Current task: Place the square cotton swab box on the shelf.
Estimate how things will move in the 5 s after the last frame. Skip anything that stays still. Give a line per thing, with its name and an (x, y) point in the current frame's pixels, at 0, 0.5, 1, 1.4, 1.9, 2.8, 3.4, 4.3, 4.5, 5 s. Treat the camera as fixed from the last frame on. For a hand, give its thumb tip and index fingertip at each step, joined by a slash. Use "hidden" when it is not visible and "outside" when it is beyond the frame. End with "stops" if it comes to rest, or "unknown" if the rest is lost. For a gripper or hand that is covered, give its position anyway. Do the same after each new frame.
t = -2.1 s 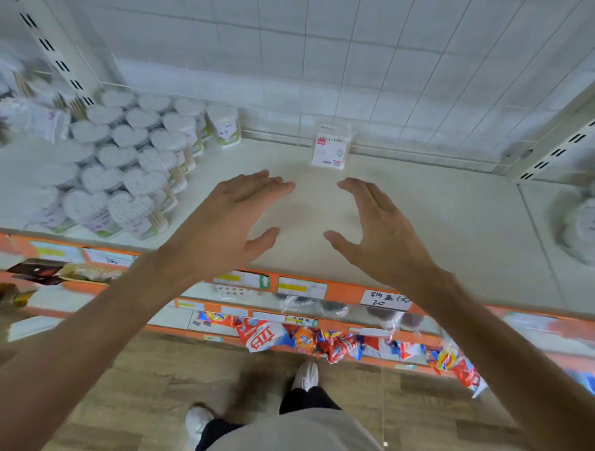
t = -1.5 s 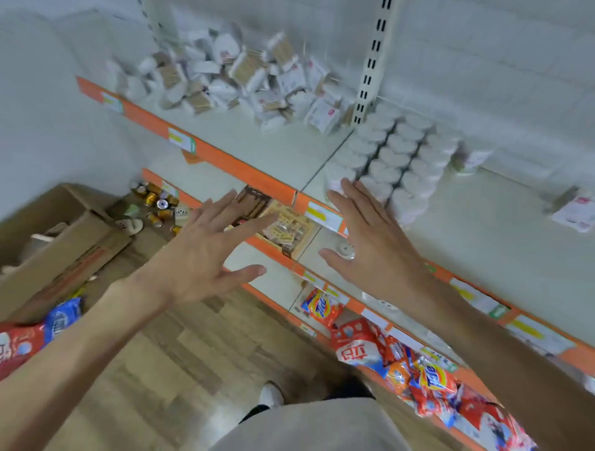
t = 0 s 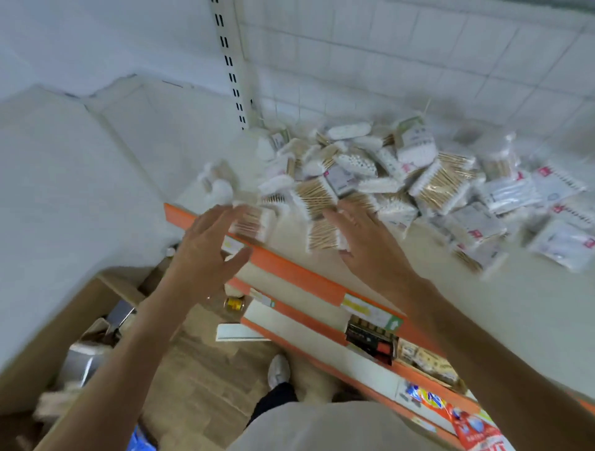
heart-shaped cotton swab box: (253, 223) (254, 215) (276, 213) (322, 216) (483, 325) outside outside outside outside outside
square cotton swab pack: (324, 235) (319, 232) (334, 234) (380, 252) (548, 381) outside outside outside outside outside
left hand: (250, 247)/(245, 208) (246, 238)/(255, 200) (273, 228)/(276, 202) (327, 243)/(321, 213) (474, 353)/(505, 304) outside outside outside outside outside
right hand: (344, 254)/(328, 215) (321, 243)/(329, 224) (336, 243)/(348, 232) (383, 257)/(394, 244) (557, 387)/(563, 363) outside outside outside outside outside

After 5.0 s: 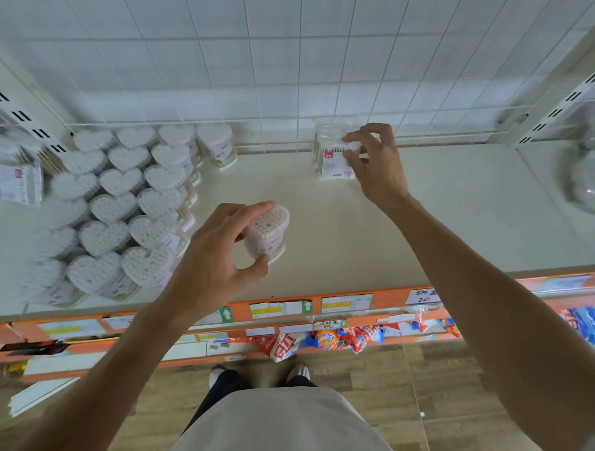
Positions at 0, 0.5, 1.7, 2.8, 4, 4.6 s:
heart-shaped cotton swab box: (267, 232) (272, 239) (246, 217) (211, 161) (198, 158) (198, 158)
left hand: (263, 258)/(269, 204) (267, 266)/(277, 212) (240, 246)/(248, 192) (152, 190)/(151, 150) outside outside
right hand: (350, 152)/(347, 142) (346, 152)/(355, 135) (236, 232)/(258, 199) (201, 172)/(225, 142) outside outside

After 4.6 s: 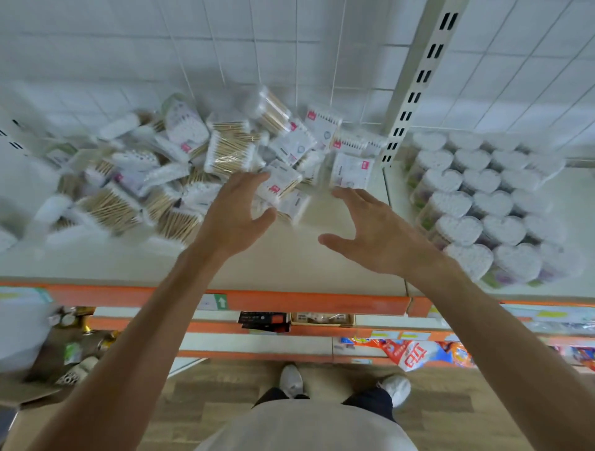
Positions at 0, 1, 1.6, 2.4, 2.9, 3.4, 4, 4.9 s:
square cotton swab pack: (294, 205) (280, 230) (274, 224) (283, 245) (296, 249) (430, 295) (567, 386) outside
square cotton swab pack: (278, 181) (232, 247) (236, 250) (229, 252) (245, 253) (385, 296) (531, 391) outside
left hand: (273, 208)/(266, 173) (198, 245)/(219, 231) (244, 274)/(221, 231) (222, 263)/(222, 232) (241, 261)/(236, 233) (377, 307)/(387, 275) (519, 401)/(528, 365) outside
right hand: (321, 233)/(333, 187) (283, 241)/(284, 209) (265, 239)/(259, 196) (274, 260)/(270, 224) (300, 249)/(292, 227) (454, 297)/(444, 269) (590, 392)/(577, 361) outside

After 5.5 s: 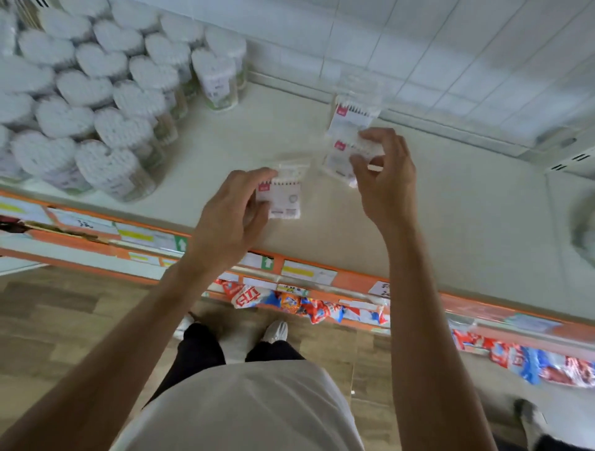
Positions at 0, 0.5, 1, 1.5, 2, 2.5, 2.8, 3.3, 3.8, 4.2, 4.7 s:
square cotton swab pack: (349, 158) (350, 130) (352, 131) (356, 129) (356, 129) hidden hidden hidden hidden hidden hidden
square cotton swab pack: (281, 195) (278, 192) (278, 191) (308, 198) (348, 167) (347, 148) (347, 147) (351, 145) stops
left hand: (262, 205)/(268, 174) (263, 201)/(265, 171) (264, 200)/(265, 171) (291, 202)/(299, 177) (317, 179)/(334, 133) (309, 166)/(323, 122) (307, 166)/(321, 122) (252, 171)/(267, 116) outside outside outside
right hand: (357, 159)/(360, 137) (359, 134)/(359, 111) (359, 134)/(370, 113) (333, 207)/(337, 168) (364, 168)/(371, 146) (366, 146)/(375, 129) (365, 144)/(378, 130) (309, 210)/(335, 159) outside outside outside

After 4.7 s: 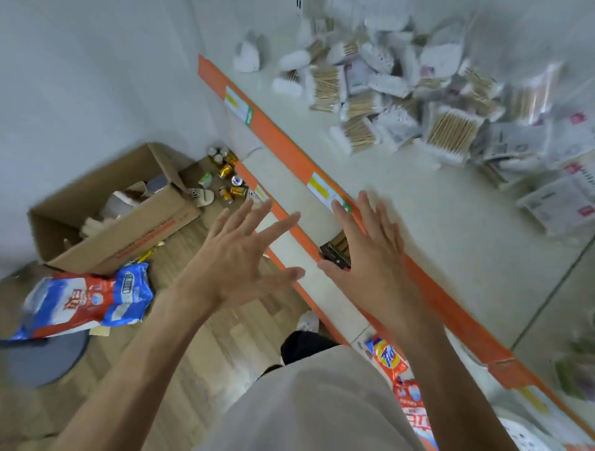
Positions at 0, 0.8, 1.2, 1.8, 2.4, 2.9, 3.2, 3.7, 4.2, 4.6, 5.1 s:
square cotton swab pack: (355, 136) (355, 136) (348, 138) (366, 158) (363, 154) (448, 321) outside outside outside outside outside
square cotton swab pack: (326, 87) (326, 87) (325, 87) (314, 123) (316, 123) (399, 259) (452, 406) outside outside outside outside
left hand: (304, 271)/(300, 207) (303, 104)/(321, 75) (304, 103)/(325, 78) (316, 118)/(334, 107) (310, 128)/(335, 107) (388, 256)/(428, 249) (436, 394)/(490, 409) outside outside outside outside
right hand: (320, 256)/(338, 195) (331, 141)/(358, 117) (331, 144)/(350, 123) (367, 154)/(386, 142) (368, 155)/(382, 136) (459, 340)/(488, 324) outside outside outside outside outside

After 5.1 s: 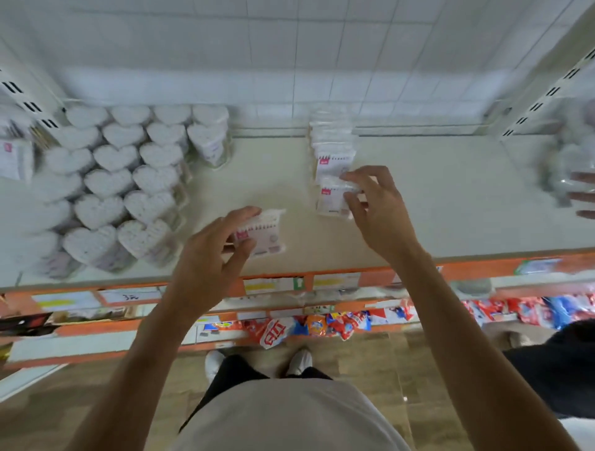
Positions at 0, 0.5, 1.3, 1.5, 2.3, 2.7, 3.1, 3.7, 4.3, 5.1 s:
square cotton swab pack: (337, 197) (337, 177) (347, 179) (347, 179) hidden hidden hidden hidden hidden hidden
square cotton swab pack: (258, 233) (274, 252) (314, 244) (334, 240) (344, 188) (344, 188) (345, 193) hidden hidden hidden
left hand: (250, 239)/(256, 208) (265, 258)/(271, 226) (304, 249)/(315, 219) (327, 251)/(336, 217) (302, 228)/(306, 194) (306, 238)/(311, 206) (292, 281)/(302, 243) outside outside outside
right hand: (352, 194)/(345, 178) (350, 173)/(344, 158) (330, 255)/(333, 217) (343, 241)/(345, 216) (354, 184)/(352, 171) (351, 185)/(357, 167) (358, 258)/(365, 228) outside outside outside

